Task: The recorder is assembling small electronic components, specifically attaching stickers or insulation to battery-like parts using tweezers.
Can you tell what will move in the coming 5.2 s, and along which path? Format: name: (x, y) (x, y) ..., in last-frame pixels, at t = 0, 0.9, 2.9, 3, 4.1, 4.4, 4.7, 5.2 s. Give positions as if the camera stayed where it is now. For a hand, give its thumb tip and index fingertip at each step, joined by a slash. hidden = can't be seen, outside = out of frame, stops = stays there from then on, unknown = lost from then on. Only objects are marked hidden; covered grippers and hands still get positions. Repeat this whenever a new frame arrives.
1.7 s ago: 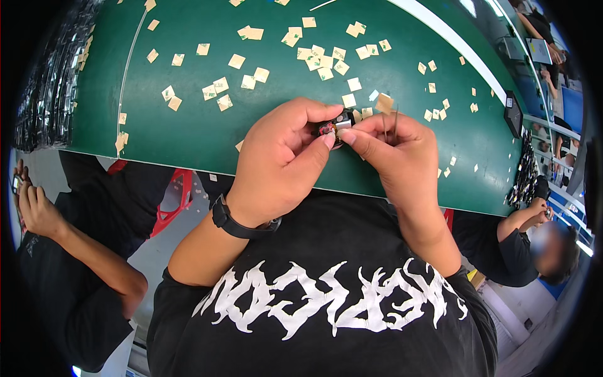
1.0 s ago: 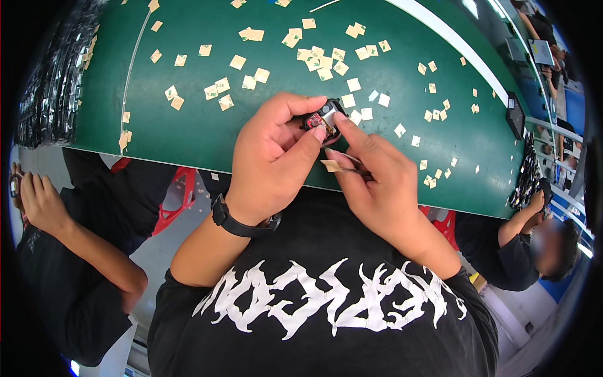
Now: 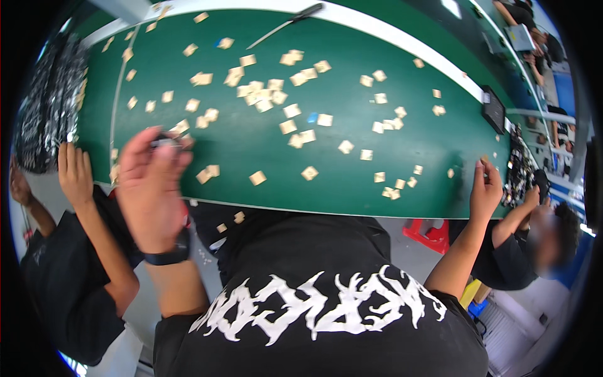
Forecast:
metal tweezers: (486, 170) (506, 161) (320, 172) (320, 172) hidden hidden (332, 166) (333, 149)
black watch case with battery: (167, 144) (87, 155) (297, 163) (296, 163) (293, 167) (292, 164) (293, 165) (286, 165)
left hand: (164, 150)/(155, 127) (85, 166)/(81, 150) (286, 175)/(292, 150) (286, 175)/(291, 150) (285, 176)/(289, 153) (286, 173)/(290, 154) (284, 176)/(288, 156) (280, 176)/(285, 152)
right hand: (481, 165)/(482, 160) (502, 156)/(503, 162) (328, 181)/(333, 175) (328, 181)/(333, 175) (312, 172)/(316, 169) (308, 175)/(309, 171) (303, 171)/(303, 172) (296, 163)/(314, 169)

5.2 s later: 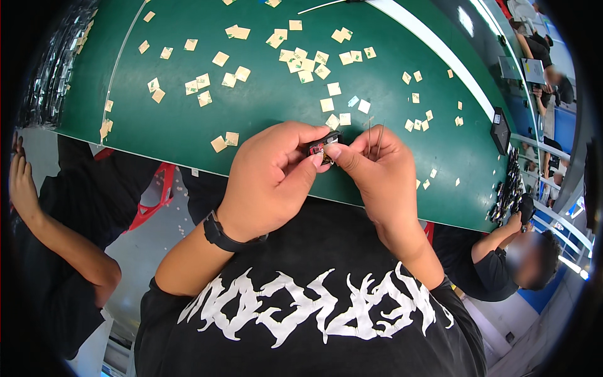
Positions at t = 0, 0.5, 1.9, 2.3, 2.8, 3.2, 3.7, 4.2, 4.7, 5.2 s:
metal tweezers: (374, 139) hidden (397, 196) (365, 185) (342, 180) (341, 192) (337, 188) (410, 184) hidden hidden
black watch case with battery: (321, 147) (324, 146) (326, 152) (333, 153) (334, 157) (334, 160) (336, 160) (333, 162) (337, 155) (138, 49)
left hand: (314, 157)/(323, 133) (317, 152)/(325, 128) (317, 158)/(325, 125) (310, 152)/(329, 128) (316, 158)/(335, 138) (318, 159)/(337, 142) (318, 161)/(336, 139) (324, 166)/(329, 141) (311, 163)/(332, 137) (135, 63)/(125, 40)
right hand: (332, 146)/(349, 156) (340, 149)/(349, 151) (362, 187)/(382, 198) (383, 198)/(385, 183) (367, 184)/(363, 170) (367, 194)/(362, 176) (370, 196)/(362, 172) (415, 191)/(420, 182) (482, 193)/(491, 195) (491, 202)/(496, 207)

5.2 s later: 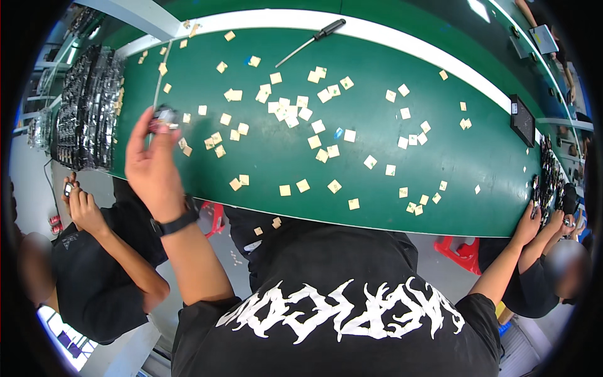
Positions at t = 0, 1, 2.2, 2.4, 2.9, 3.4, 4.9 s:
metal tweezers: hidden hidden (352, 204) (364, 205) (365, 221) (402, 202) (367, 202)
black watch case with battery: (165, 119) (131, 138) (131, 138) (131, 138) (131, 138) hidden hidden
black watch case with battery: hidden (478, 198) (330, 200) (328, 201) (327, 204) (331, 198) (309, 191)
tan adhesive backing square: hidden hidden hidden hidden hidden (395, 212) (355, 203)
left hand: (165, 129)/(153, 112) (327, 190)/(336, 161) (339, 209)/(341, 153) (341, 213)/(345, 161) (340, 209)/(353, 180) (336, 198)/(350, 175) (330, 199)/(343, 168)
right hand: (532, 202)/(538, 206) (468, 213)/(472, 212) (365, 213)/(367, 204) (362, 212)/(369, 204) (370, 216)/(356, 193) (366, 203)/(364, 193) (338, 192)/(342, 184)

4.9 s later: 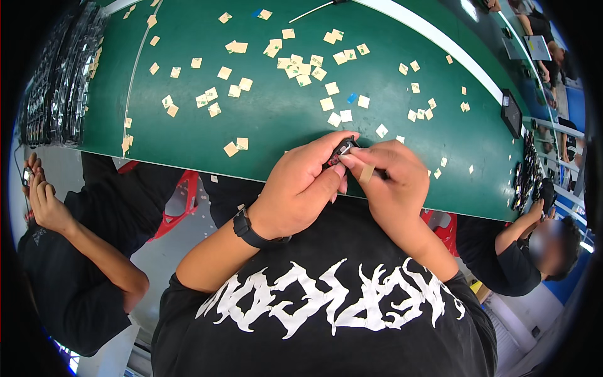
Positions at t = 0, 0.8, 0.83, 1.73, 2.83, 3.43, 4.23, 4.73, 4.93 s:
metal tweezers: (380, 172) hidden hidden hidden (443, 224) (412, 159) (401, 171) (380, 165) (376, 165)
black watch case with battery: (342, 152) (347, 148) (348, 148) (125, 83) (121, 74) hidden hidden hidden hidden
black watch case with battery: hidden hidden hidden hidden (398, 185) (371, 174) (365, 162) (365, 159) (360, 160)
tan adhesive backing square: (367, 173) hidden hidden hidden (433, 234) (409, 166) hidden hidden hidden
left hand: (342, 167)/(355, 136) (329, 159)/(345, 127) (331, 159)/(346, 127) (108, 94)/(104, 91) (387, 175)/(401, 160) (366, 176)/(374, 156) (357, 161)/(367, 148) (356, 166)/(367, 147) (352, 166)/(363, 150)
right hand: (348, 161)/(354, 152) (487, 156)/(490, 155) (495, 165)/(500, 165) (506, 194)/(511, 195) (427, 197)/(437, 200) (389, 168)/(387, 176) (382, 177)/(400, 189) (388, 175)/(394, 177) (384, 176)/(391, 177)

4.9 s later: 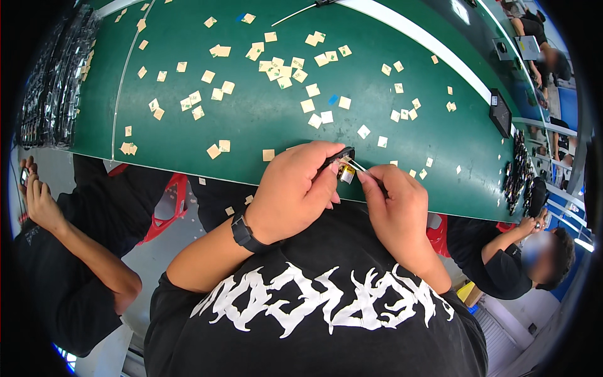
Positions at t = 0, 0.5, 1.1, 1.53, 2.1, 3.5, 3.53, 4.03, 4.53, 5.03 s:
metal tweezers: (358, 167) (398, 174) (395, 185) (388, 178) (392, 153) hidden hidden hidden hidden hidden
black watch case with battery: (341, 161) (343, 164) (341, 165) (340, 164) (341, 167) (303, 153) (284, 146) (111, 105) (120, 101) (119, 104)
left hand: (333, 168)/(344, 151) (331, 164)/(345, 147) (336, 167)/(344, 157) (333, 172)/(342, 161) (329, 178)/(343, 164) (297, 164)/(306, 132) (275, 151)/(280, 120) (103, 108)/(95, 105) (121, 114)/(110, 105) (231, 123)/(234, 110)
right hand: (366, 178)/(373, 179) (369, 177)/(372, 173) (358, 180)/(361, 175) (352, 176)/(354, 175) (344, 167)/(363, 164) (428, 170)/(443, 168) (453, 162)/(462, 163) (507, 160)/(516, 160) (505, 164)/(512, 166) (499, 176)/(501, 173)

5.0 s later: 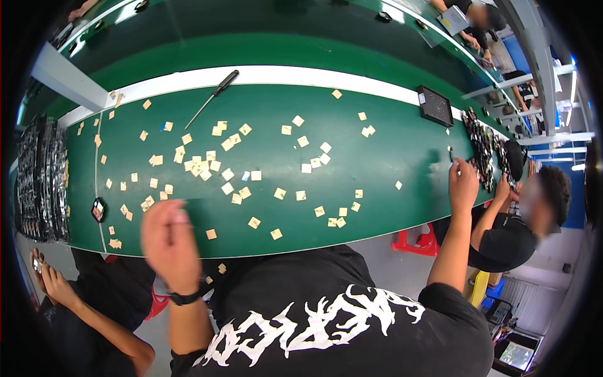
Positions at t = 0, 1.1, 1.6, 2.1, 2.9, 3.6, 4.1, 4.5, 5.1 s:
metal tweezers: hidden hidden (300, 228) (285, 241) (295, 242) (293, 237) (291, 233) (292, 219) hidden
black watch case with battery: (452, 155) (251, 223) (260, 244) (253, 234) (252, 237) (252, 236) (252, 232) (252, 235) (216, 230)
tan adhesive backing square: hidden hidden hidden (260, 237) (278, 240) (294, 244) (283, 232) (287, 203) hidden
left hand: (176, 216)/(176, 205) (243, 228)/(244, 204) (253, 251)/(248, 224) (253, 241)/(244, 226) (244, 238)/(245, 228) (252, 239)/(243, 229) (250, 242)/(246, 233) (249, 244)/(244, 236) (215, 238)/(206, 223)
right hand: (456, 165)/(458, 161) (273, 241)/(277, 229) (271, 245)/(271, 233) (293, 246)/(291, 238) (286, 249)/(290, 235) (267, 244)/(271, 239) (262, 238)/(264, 235) (257, 233)/(270, 224) (422, 164)/(426, 162)

